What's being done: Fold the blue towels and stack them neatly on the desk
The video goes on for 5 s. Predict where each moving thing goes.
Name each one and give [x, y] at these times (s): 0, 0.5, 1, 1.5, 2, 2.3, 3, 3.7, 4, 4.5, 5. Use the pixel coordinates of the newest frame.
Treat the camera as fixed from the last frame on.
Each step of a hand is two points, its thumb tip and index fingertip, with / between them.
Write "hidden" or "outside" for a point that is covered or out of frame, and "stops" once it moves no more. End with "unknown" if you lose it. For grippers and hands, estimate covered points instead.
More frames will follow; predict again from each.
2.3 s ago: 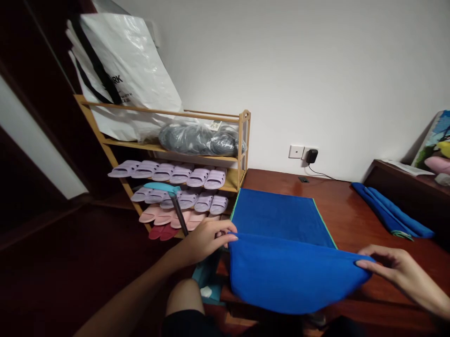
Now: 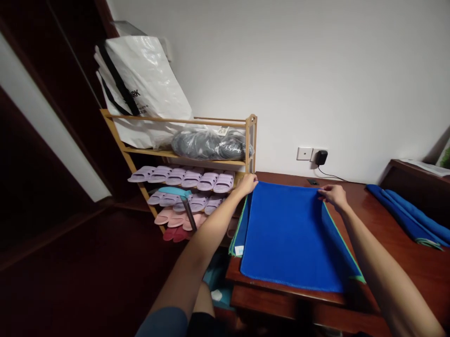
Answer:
plain blue towel: [290, 234] [288, 240] [288, 240] [287, 230] [284, 214] [285, 203] [281, 190] stops
flat green-edged blue towels: [336, 243] [336, 243] [336, 243] [331, 225] [326, 214] [321, 204] [314, 192] [314, 191] [312, 188] stops
left hand: [258, 182]/[257, 183] [262, 192]/[264, 186] [275, 216]/[273, 204] [273, 269]/[279, 242] [277, 244]/[279, 224] [274, 229]/[276, 214] [273, 210]/[274, 199] [269, 199]/[268, 191] [274, 194]/[272, 187] stops
right hand: [316, 189]/[319, 191] [306, 200]/[309, 194] [300, 216]/[305, 206] [316, 277]/[312, 250] [305, 250]/[304, 230] [298, 237]/[298, 220] unknown

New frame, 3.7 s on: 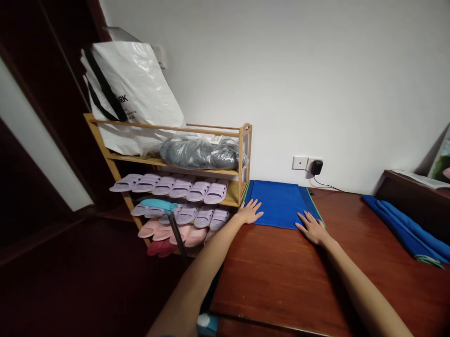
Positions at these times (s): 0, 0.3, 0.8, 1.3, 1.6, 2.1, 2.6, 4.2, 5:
large green-edged blue towel: [398, 228] [398, 228] [398, 228] [398, 228] [398, 228] [386, 232] [336, 269] [310, 279] [307, 275]
left hand: [264, 212]/[263, 202] [269, 206]/[267, 198] [271, 210]/[267, 201] [271, 209]/[267, 200] [270, 206]/[268, 197] [266, 200]/[266, 195] [318, 303]/[327, 273] [289, 208]/[299, 207] [295, 228]/[288, 231]
right hand: [296, 222]/[298, 213] [291, 209]/[295, 200] [291, 213]/[295, 205] [296, 213]/[299, 205] [381, 231]/[397, 224] [371, 259]/[376, 253] [350, 279]/[341, 254] outside/[324, 332] outside/[317, 330]

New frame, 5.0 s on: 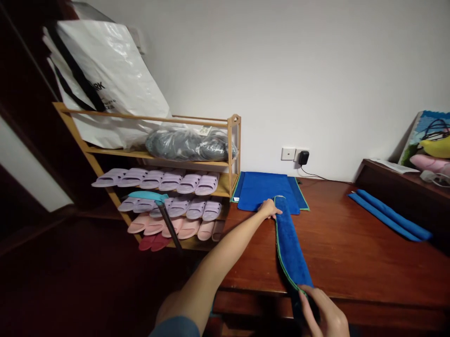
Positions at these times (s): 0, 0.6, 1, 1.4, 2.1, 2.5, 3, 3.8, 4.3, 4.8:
large green-edged blue towel: [290, 248] [305, 265] [313, 261] [304, 252] [291, 254] [281, 258] [282, 257] [276, 248] [292, 251] [330, 255]
left hand: [282, 213]/[276, 216] [299, 201]/[295, 203] [306, 234]/[305, 227] [282, 244]/[293, 239] [270, 260]/[277, 244] [235, 246]/[244, 234] [244, 203]/[239, 205] [260, 195]/[255, 196] [265, 197]/[258, 197] unknown

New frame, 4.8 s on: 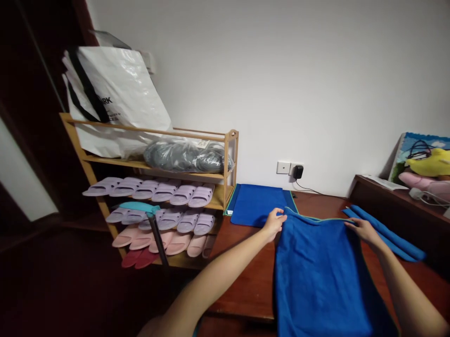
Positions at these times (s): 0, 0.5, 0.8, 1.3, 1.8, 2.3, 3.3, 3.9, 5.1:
large green-edged blue towel: [325, 276] [323, 274] [327, 276] [324, 283] [326, 279] [323, 273] [304, 279] [308, 281] [298, 279]
right hand: [344, 221]/[343, 224] [334, 220]/[332, 221] [339, 235]/[343, 240] [313, 238]/[310, 236] [348, 309]/[344, 285] [300, 301]/[293, 286] [358, 276]/[354, 260] [348, 243]/[351, 239] [343, 232]/[341, 226]

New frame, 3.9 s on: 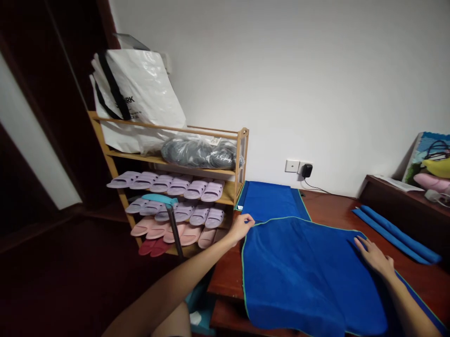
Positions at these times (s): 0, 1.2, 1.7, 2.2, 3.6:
large green-edged blue towel: [316, 274] [306, 272] [311, 276] [312, 273] [303, 259]
left hand: [256, 221]/[255, 223] [245, 225]/[248, 218] [250, 218]/[249, 213] [248, 207]/[247, 210] [263, 229]/[263, 215]
right hand: [357, 241]/[360, 237] [353, 230]/[350, 224] [366, 232]/[369, 232] [373, 229]/[376, 233] [340, 225]/[346, 219]

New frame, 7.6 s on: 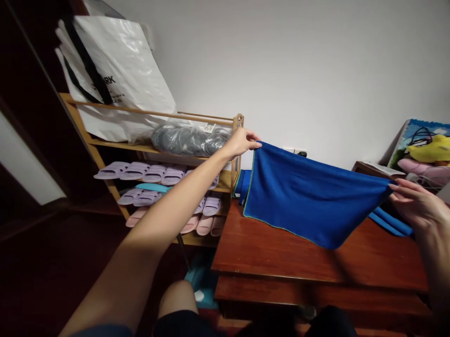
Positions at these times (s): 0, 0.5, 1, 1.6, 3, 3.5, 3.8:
large green-edged blue towel: [309, 195] [302, 195] [258, 198] [256, 198] [308, 201] [320, 198] [306, 211]
left hand: [261, 147]/[262, 144] [257, 147]/[256, 143] [264, 149]/[263, 145] [263, 151]/[262, 148] [239, 145]/[236, 147] [237, 130]/[230, 133] [229, 149]/[225, 152]
right hand: [391, 190]/[399, 180] [378, 187]/[380, 185] [354, 196]/[355, 192] [277, 219]/[277, 213] unknown

